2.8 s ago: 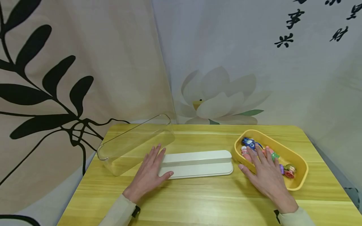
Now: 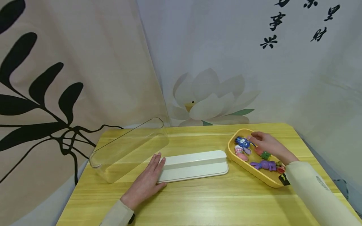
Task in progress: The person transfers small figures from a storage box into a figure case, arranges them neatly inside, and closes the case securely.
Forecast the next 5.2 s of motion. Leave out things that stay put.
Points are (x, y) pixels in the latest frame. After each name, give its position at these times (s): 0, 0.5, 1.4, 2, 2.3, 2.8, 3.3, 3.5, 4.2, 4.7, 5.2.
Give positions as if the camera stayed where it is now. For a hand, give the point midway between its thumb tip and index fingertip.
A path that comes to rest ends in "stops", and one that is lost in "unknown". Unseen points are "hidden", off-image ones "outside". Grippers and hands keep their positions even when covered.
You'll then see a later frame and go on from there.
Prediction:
blue Stitch figure: (243, 143) (243, 143) (241, 143) (249, 138) (252, 133) (237, 144) (203, 160) (191, 164) (172, 172) (169, 173) (166, 173)
right hand: (246, 135) (245, 138) (241, 142) (246, 136) (250, 132) (238, 139) (202, 154) (189, 158) (167, 167) (164, 170) (161, 170)

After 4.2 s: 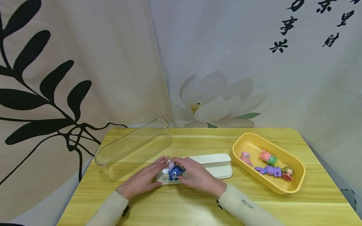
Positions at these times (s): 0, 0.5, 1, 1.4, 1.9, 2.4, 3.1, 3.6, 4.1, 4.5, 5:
right hand: (171, 168) (167, 170) (164, 171) (166, 169) (171, 170) (173, 168) (223, 152) (253, 149) (264, 150) (264, 158) (261, 165)

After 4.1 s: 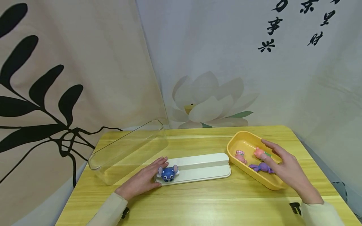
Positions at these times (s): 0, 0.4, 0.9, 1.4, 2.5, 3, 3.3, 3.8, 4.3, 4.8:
purple rabbit figure: (264, 168) (264, 168) (264, 168) (264, 167) (262, 167) (267, 157) (263, 156) (246, 160) (220, 164) (200, 168)
right hand: (257, 148) (258, 155) (255, 163) (254, 166) (253, 168) (260, 157) (257, 156) (240, 156) (216, 164) (196, 166)

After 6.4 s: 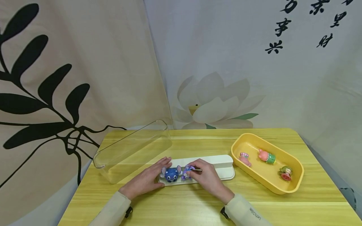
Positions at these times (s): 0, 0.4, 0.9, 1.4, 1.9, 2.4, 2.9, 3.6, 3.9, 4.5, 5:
right hand: (183, 170) (182, 170) (183, 170) (186, 166) (203, 160) (225, 156) (244, 153) (258, 152) stops

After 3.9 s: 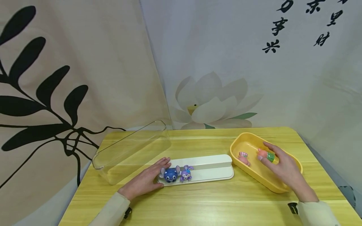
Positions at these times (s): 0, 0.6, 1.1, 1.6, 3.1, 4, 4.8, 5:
pink Patrick figure with green shorts: (266, 155) (266, 155) (266, 155) (264, 154) (263, 159) (269, 156) (262, 152) (257, 153)
right hand: (258, 149) (258, 148) (256, 150) (254, 151) (255, 159) (260, 155) (254, 152) (250, 152)

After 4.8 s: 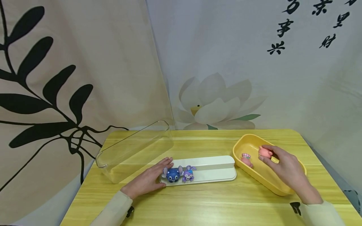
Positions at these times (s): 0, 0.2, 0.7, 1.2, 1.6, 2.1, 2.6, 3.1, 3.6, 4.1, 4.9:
pink Patrick figure with green shorts: (266, 154) (261, 155) (248, 158) (234, 161) (223, 164) (212, 167) (204, 169) (201, 172) stops
right hand: (257, 153) (253, 154) (241, 157) (227, 159) (216, 162) (204, 166) (197, 169) (194, 171) stops

